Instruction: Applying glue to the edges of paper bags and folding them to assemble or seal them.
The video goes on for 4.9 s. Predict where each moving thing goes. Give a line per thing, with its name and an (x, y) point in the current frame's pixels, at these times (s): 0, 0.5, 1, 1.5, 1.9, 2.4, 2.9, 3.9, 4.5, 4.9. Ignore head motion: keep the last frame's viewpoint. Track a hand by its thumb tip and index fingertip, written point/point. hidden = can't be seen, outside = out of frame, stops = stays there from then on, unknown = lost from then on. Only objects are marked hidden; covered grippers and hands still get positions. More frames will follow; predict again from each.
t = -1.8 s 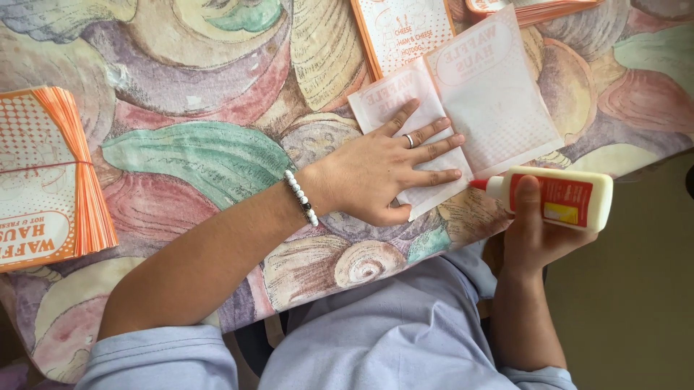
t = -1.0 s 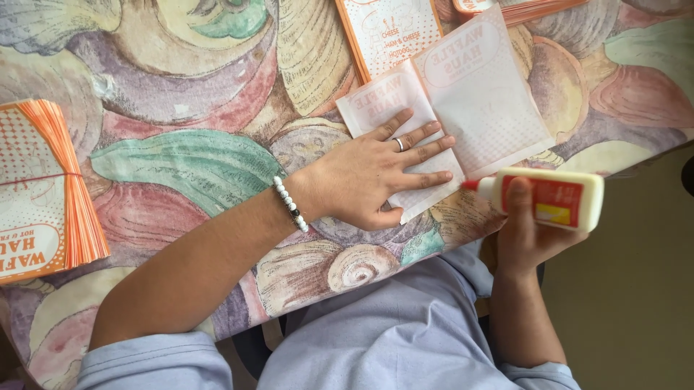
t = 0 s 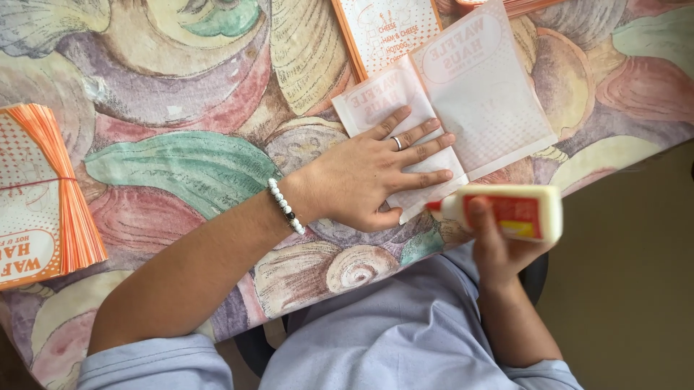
white glue bottle with red nozzle: (501, 212) (554, 191) (669, 198) (587, 224) (500, 239) (524, 229) (555, 223) (618, 204) (623, 197) (610, 107)
orange and white Waffle Haus paper bag: (441, 115) (442, 115) (437, 125) (449, 125) (443, 128) (442, 130) (441, 127) (441, 126) (442, 126) (447, 124)
left hand: (399, 214)/(453, 177) (400, 216)/(454, 178) (438, 202)/(468, 153) (432, 211)/(457, 177) (432, 218)/(457, 178) (428, 217)/(458, 177) (427, 217)/(459, 177) (426, 217)/(457, 178) (428, 216)/(460, 177) (415, 209)/(450, 195)
right hand: (481, 195)/(500, 202) (538, 166)/(548, 175) (670, 180)/(653, 175) (564, 208)/(588, 201) (466, 223)/(486, 214) (502, 208)/(520, 206) (535, 198)/(557, 202) (603, 179)/(616, 183) (611, 172)/(607, 184) (584, 106)/(632, 66)

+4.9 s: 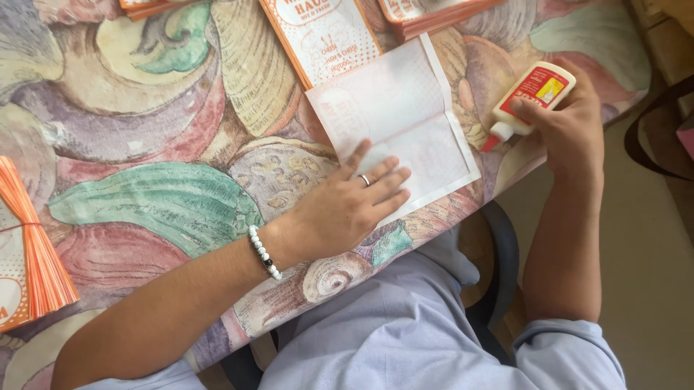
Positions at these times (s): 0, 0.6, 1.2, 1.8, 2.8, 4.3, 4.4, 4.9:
orange and white Waffle Haus paper bag: (394, 130) (408, 136) (399, 230) (405, 159) (368, 188) (403, 157) stops
left hand: (376, 212)/(407, 194) (377, 209)/(398, 205) (386, 168)/(400, 173) (369, 159)/(368, 143) (353, 153)/(352, 142) (335, 122)/(338, 116) (337, 126)/(336, 115) (336, 120)/(338, 114)
right hand: (512, 101)/(548, 62) (429, 126)/(451, 49) (419, 198)/(405, 208) (445, 154)/(490, 53) (361, 155)/(370, 144) (473, 141)/(514, 88) (476, 143)/(515, 90) (432, 134)/(477, 81)

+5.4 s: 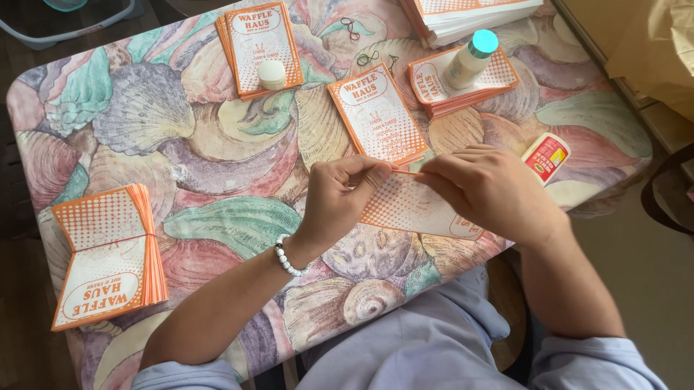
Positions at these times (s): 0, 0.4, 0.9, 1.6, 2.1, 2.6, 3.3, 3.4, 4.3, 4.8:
white glue bottle with red nozzle: (544, 158) (544, 158) (544, 158) (544, 158) (544, 158) (544, 158) (544, 158) (544, 158) (626, 177) (445, 240)
orange and white Waffle Haus paper bag: (421, 206) (417, 192) (436, 160) (556, 75) (568, 96) stops
orange and white Waffle Haus paper bag: (377, 117) (377, 117) (377, 117) (377, 117) (377, 117) (407, 113) (408, 156) (416, 158) (421, 167) (420, 164)
left hand: (390, 169)/(394, 168) (367, 145)/(372, 151) (366, 157)/(382, 157) (372, 179)/(373, 154) (373, 177)/(371, 161) (378, 172)/(372, 154) (378, 190)/(379, 193) (388, 201)/(383, 203) (402, 236)/(424, 210) (403, 236)/(426, 211)
right hand: (417, 181)/(440, 188) (569, 193)/(570, 190) (419, 205)/(418, 173) (531, 117)/(557, 73) (414, 147)/(435, 126) (465, 136)/(460, 126) (435, 216)/(430, 181) (445, 216)/(441, 183) (632, 190)/(625, 152) (419, 247)/(433, 226)

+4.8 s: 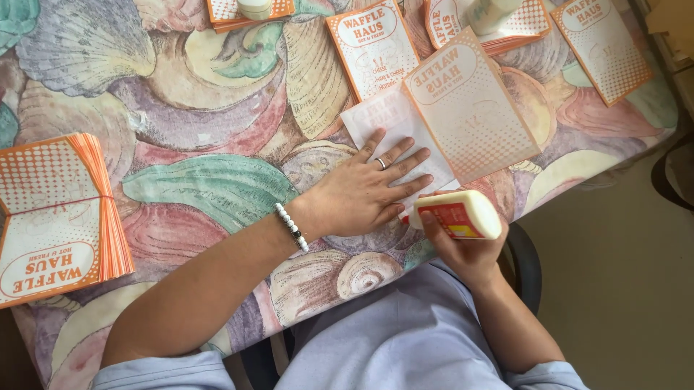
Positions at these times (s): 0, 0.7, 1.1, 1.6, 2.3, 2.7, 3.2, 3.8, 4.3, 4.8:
white glue bottle with red nozzle: (455, 214) (510, 190) (522, 184) (511, 192) (607, 174) (591, 190) (562, 165) (531, 222) (471, 218) (483, 219)
orange and white Waffle Haus paper bag: (439, 125) (427, 138) (434, 126) (432, 124) (440, 146) (478, 159) (468, 161) (476, 129) (444, 128) (434, 131)
left hand: (405, 206)/(433, 179) (404, 207)/(433, 179) (406, 210)/(436, 179) (408, 207)/(435, 177) (428, 208)/(455, 184) (461, 185)/(473, 172) (434, 204)/(453, 179) (442, 188)/(454, 167) (416, 208)/(432, 175) (412, 209)/(432, 175)
right hand: (422, 219)/(440, 197) (486, 186)/(508, 174) (503, 171)/(516, 166) (488, 177)/(499, 176) (600, 163)/(588, 164) (564, 179)/(576, 174) (529, 160)/(538, 155) (502, 212)/(518, 201) (441, 212)/(452, 201) (461, 203)/(477, 199)

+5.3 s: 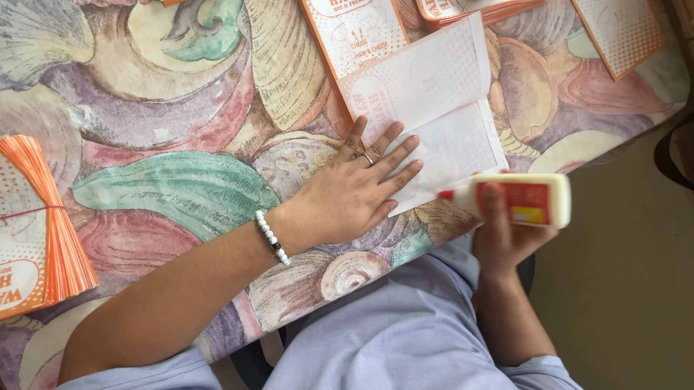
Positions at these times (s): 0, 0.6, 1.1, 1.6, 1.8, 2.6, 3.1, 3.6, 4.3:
white glue bottle with red nozzle: (513, 199) (579, 187) (615, 199) (607, 161) (597, 109) (579, 153) (597, 110) stops
orange and white Waffle Haus paper bag: (423, 115) (422, 117) (426, 115) (426, 115) (426, 117) (423, 118) (427, 119) (440, 156) (433, 211)
left hand: (399, 203)/(423, 163) (400, 204)/(423, 164) (398, 205)/(423, 164) (399, 203)/(423, 163) (399, 203)/(426, 162) (398, 208)/(425, 184) (389, 201)/(418, 190) (406, 217)/(402, 205) (413, 171)/(429, 165)
right hand: (493, 181)/(507, 178) (565, 166)/(572, 165) (602, 173)/(604, 174) (598, 141)/(591, 141) (573, 98)/(576, 110) (561, 141)/(620, 143) (544, 93)/(628, 43) (476, 131)/(489, 116) (514, 218)/(589, 83)

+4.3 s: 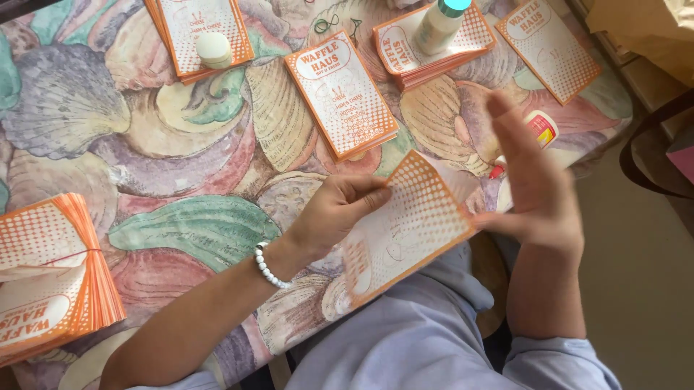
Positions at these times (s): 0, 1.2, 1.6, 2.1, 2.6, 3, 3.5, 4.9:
orange and white Waffle Haus paper bag: (408, 227) (403, 190) (397, 160) (401, 216) (412, 188) (417, 195) (412, 184) (362, 166)
left hand: (390, 196)/(404, 190) (378, 187)/(377, 175) (345, 168)/(341, 151) (378, 181)/(378, 171) (362, 168)/(360, 157) (360, 167)/(357, 161) (359, 168)/(361, 162) (337, 156)/(335, 153)
right hand: (473, 226)/(505, 116) (382, 211)/(393, 160) (444, 209)/(450, 126) (438, 208)/(435, 146) (463, 176)/(504, 120) (480, 171)/(516, 121) (470, 169)/(497, 126) (375, 161)/(401, 163)

